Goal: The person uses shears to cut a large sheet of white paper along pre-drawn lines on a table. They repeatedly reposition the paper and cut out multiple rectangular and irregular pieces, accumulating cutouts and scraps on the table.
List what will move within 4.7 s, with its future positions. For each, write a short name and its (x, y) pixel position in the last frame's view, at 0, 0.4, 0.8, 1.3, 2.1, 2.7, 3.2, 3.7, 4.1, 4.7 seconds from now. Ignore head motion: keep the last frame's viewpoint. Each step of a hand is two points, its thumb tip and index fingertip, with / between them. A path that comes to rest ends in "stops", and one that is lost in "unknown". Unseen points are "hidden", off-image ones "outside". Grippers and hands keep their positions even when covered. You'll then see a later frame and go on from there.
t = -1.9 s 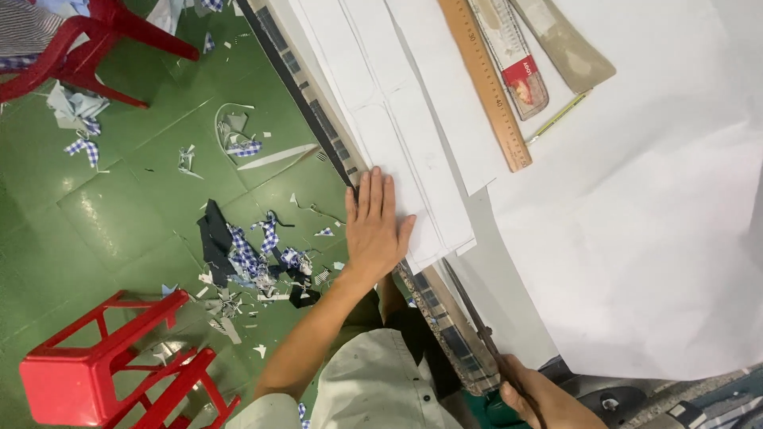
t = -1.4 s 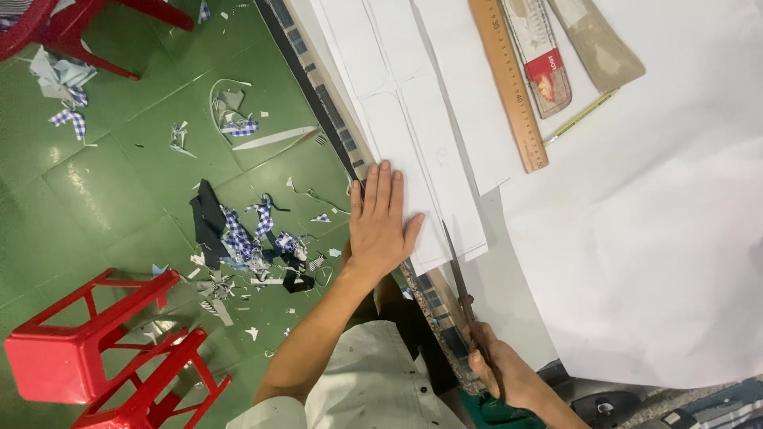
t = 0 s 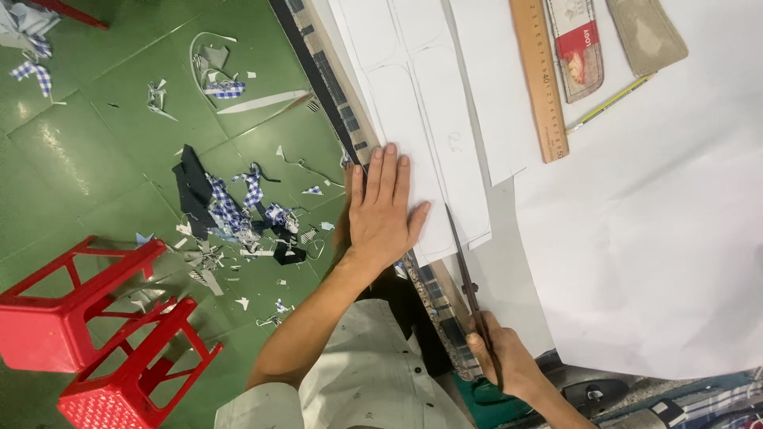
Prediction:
large dark tailor's shears: (470, 292) (467, 268) (470, 296) (468, 286) (458, 249) (461, 247) (452, 241) (451, 236) (451, 224) (450, 226)
white paper pattern strip with pencil outline: (417, 125) (417, 117) (417, 124) (418, 127) (406, 104) (403, 88) (403, 74) (400, 68) (396, 42) (407, 84)
left hand: (430, 201)/(406, 155) (428, 204)/(406, 157) (422, 187)/(405, 139) (423, 187)/(406, 139) (422, 187)/(405, 138) (422, 187)/(405, 139) (407, 131)/(395, 80) (405, 129)/(395, 78) (403, 125)/(393, 73) (397, 97)/(384, 36)
right hand: (470, 337)/(466, 335) (466, 318)/(459, 307) (470, 347)/(462, 336) (468, 333)/(459, 325) (452, 300)/(452, 280) (459, 300)/(455, 286) (445, 287)/(442, 286) (444, 281)/(444, 280) (448, 274)/(448, 277) (448, 272)/(447, 273)

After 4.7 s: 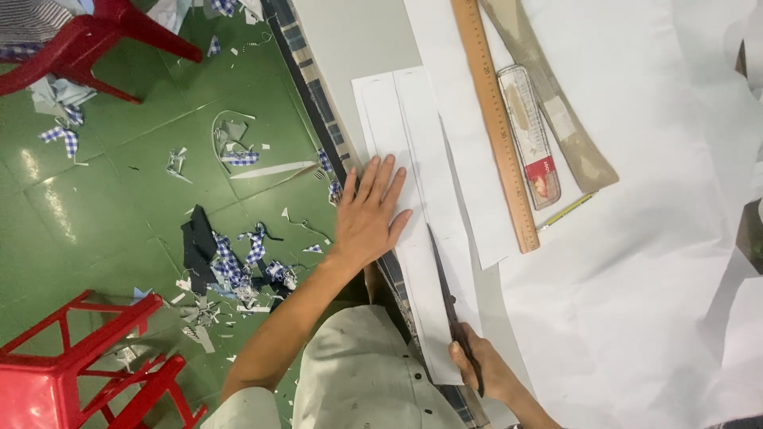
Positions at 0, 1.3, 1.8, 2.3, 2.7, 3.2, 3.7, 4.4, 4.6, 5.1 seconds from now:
large dark tailor's shears: (449, 303) (445, 291) (440, 269) (437, 256) (438, 258) (430, 232) (428, 221) (425, 205) (422, 192) (422, 190)
white paper pattern strip with pencil outline: (429, 226) (428, 222) (429, 225) (428, 224) (432, 232) (431, 224) (437, 221) (442, 217) (444, 229) (444, 229)
left hand: (411, 210)/(403, 169) (411, 207)/(407, 169) (411, 208)/(401, 167) (410, 207)/(398, 166) (411, 206)/(398, 164) (391, 143)/(379, 101) (388, 132)/(383, 93) stops
right hand: (449, 344)/(447, 342) (443, 327)/(444, 336) (437, 307)/(437, 310) (431, 291)/(431, 297) (435, 294)/(435, 302) (427, 269)/(425, 275) (422, 254)/(423, 266) (419, 236)/(421, 247) (413, 221)/(419, 232) (417, 221)/(421, 238)

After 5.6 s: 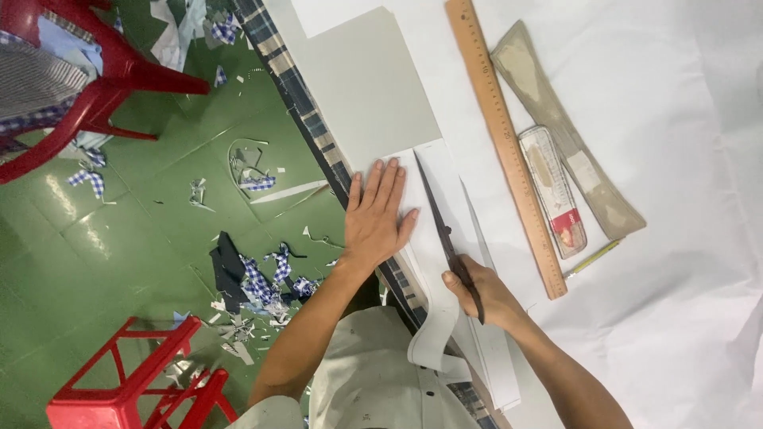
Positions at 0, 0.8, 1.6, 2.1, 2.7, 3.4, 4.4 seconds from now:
large dark tailor's shears: (446, 235) (572, 379) (338, 293) (341, 257) (347, 247) (363, 331) (426, 356)
long white paper pattern strip: hidden (411, 186) (366, 141) (353, 126) (354, 126) (350, 113) (355, 102)
short white paper pattern strip: hidden hidden hidden hidden (444, 280) (444, 280) (396, 163)
left hand: (417, 211)/(404, 170) (477, 297)/(490, 250) (357, 201)/(391, 172) (368, 213)/(402, 183) (367, 216)/(402, 181) (377, 208)/(407, 165) (425, 264)/(453, 231)
right hand: (441, 263)/(451, 278) (536, 409)/(538, 396) (292, 318)/(292, 324) (307, 284)/(281, 280) (318, 263)/(296, 256) (317, 345)/(305, 347) (405, 377)/(366, 364)

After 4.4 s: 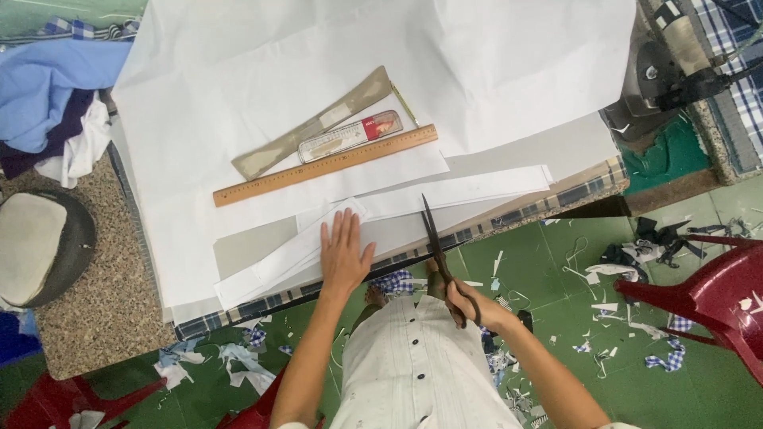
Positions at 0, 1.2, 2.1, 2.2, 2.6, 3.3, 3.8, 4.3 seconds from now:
large dark tailor's shears: (440, 256) (491, 268) (458, 216) (447, 221) (445, 241) (407, 246) (471, 193) (504, 161)
white paper pattern strip with pencil outline: (465, 191) (465, 191) (465, 191) (465, 191) (351, 199) (172, 220) (322, 250) (328, 251)
short white paper pattern strip: (312, 247) (310, 245) (310, 245) (310, 245) (342, 195) (342, 166) stops
curling white paper pattern strip: hidden (400, 200) (331, 242) (334, 251) (345, 238) (359, 211) (359, 211) (366, 205)
left hand: (375, 242)/(358, 215) (424, 218)/(416, 199) (322, 279)/(317, 262) (319, 285)/(312, 261) (342, 231)/(340, 213) (214, 228)/(208, 223) (382, 247)/(407, 255) (424, 180)/(384, 189)
right hand: (443, 279)/(442, 305) (488, 302)/(490, 311) (457, 254)/(465, 261) (445, 259)/(449, 261) (430, 277)/(437, 277) (427, 262)/(450, 260) (500, 203)/(520, 194) (538, 177)/(539, 179)

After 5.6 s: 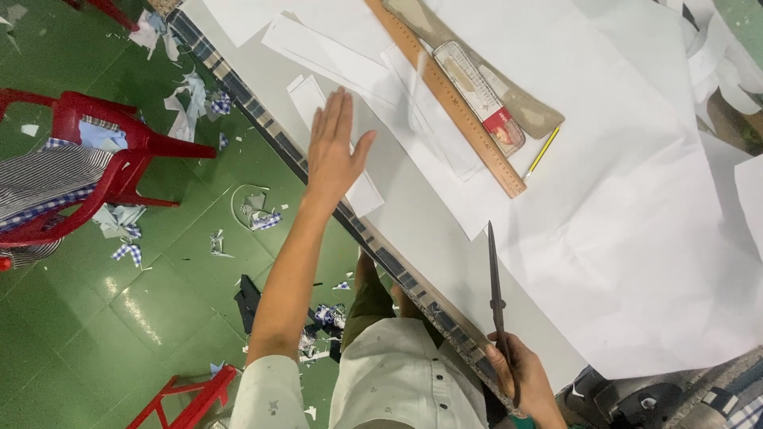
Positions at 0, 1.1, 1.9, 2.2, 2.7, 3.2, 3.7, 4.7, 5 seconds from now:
large dark tailor's shears: (497, 305) (474, 325) (445, 299) (442, 295) (440, 291) (441, 293) (442, 293) (435, 289) (435, 288)
white paper pattern strip with pencil outline: (335, 145) (377, 180) (374, 181) (373, 180) (372, 180) (372, 180) (372, 180) (382, 201) (383, 200)
left hand: (372, 131)/(348, 95) (419, 236)/(399, 199) (396, 225)/(388, 197) (396, 225)/(388, 197) (395, 224)/(387, 197) (396, 225)/(387, 197) (396, 225)/(387, 197) (393, 216)/(383, 184) (393, 215)/(383, 184)
right hand: (487, 346)/(485, 347) (473, 363)/(475, 362) (447, 338)/(449, 339) (440, 332)/(444, 330) (436, 326)/(440, 327) (438, 325)/(443, 329) (439, 324)/(446, 333) (433, 323)/(435, 324) (431, 318)/(439, 329)

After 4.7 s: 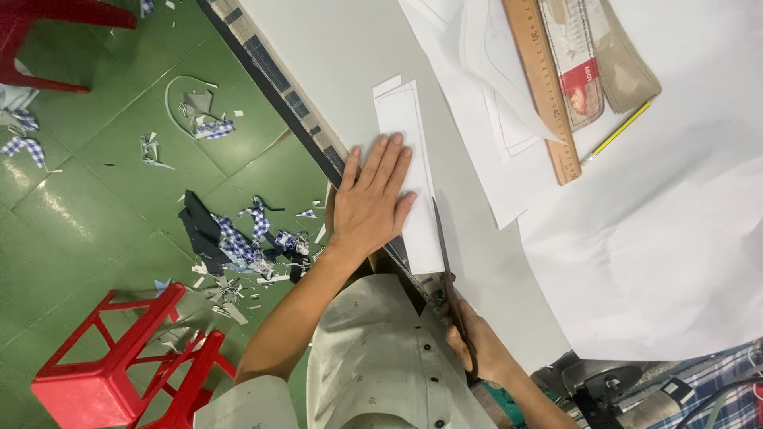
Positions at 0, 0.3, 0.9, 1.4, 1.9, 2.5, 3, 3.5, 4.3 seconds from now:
large dark tailor's shears: (448, 279) (448, 278) (449, 270) (444, 249) (444, 249) (441, 227) (440, 215) (441, 217) (439, 192)
left hand: (416, 192)/(409, 146) (417, 191)/(409, 146) (414, 190)/(408, 144) (414, 188)/(407, 143) (414, 188)/(406, 143) (402, 143)/(398, 94) stops
right hand: (446, 326)/(440, 315) (445, 319)/(445, 323) (444, 318)/(441, 308) (434, 293)/(436, 291) (437, 292)/(435, 294) (432, 274)/(431, 270) (429, 260)/(432, 261) (432, 261)/(435, 267) (430, 234)/(433, 242)

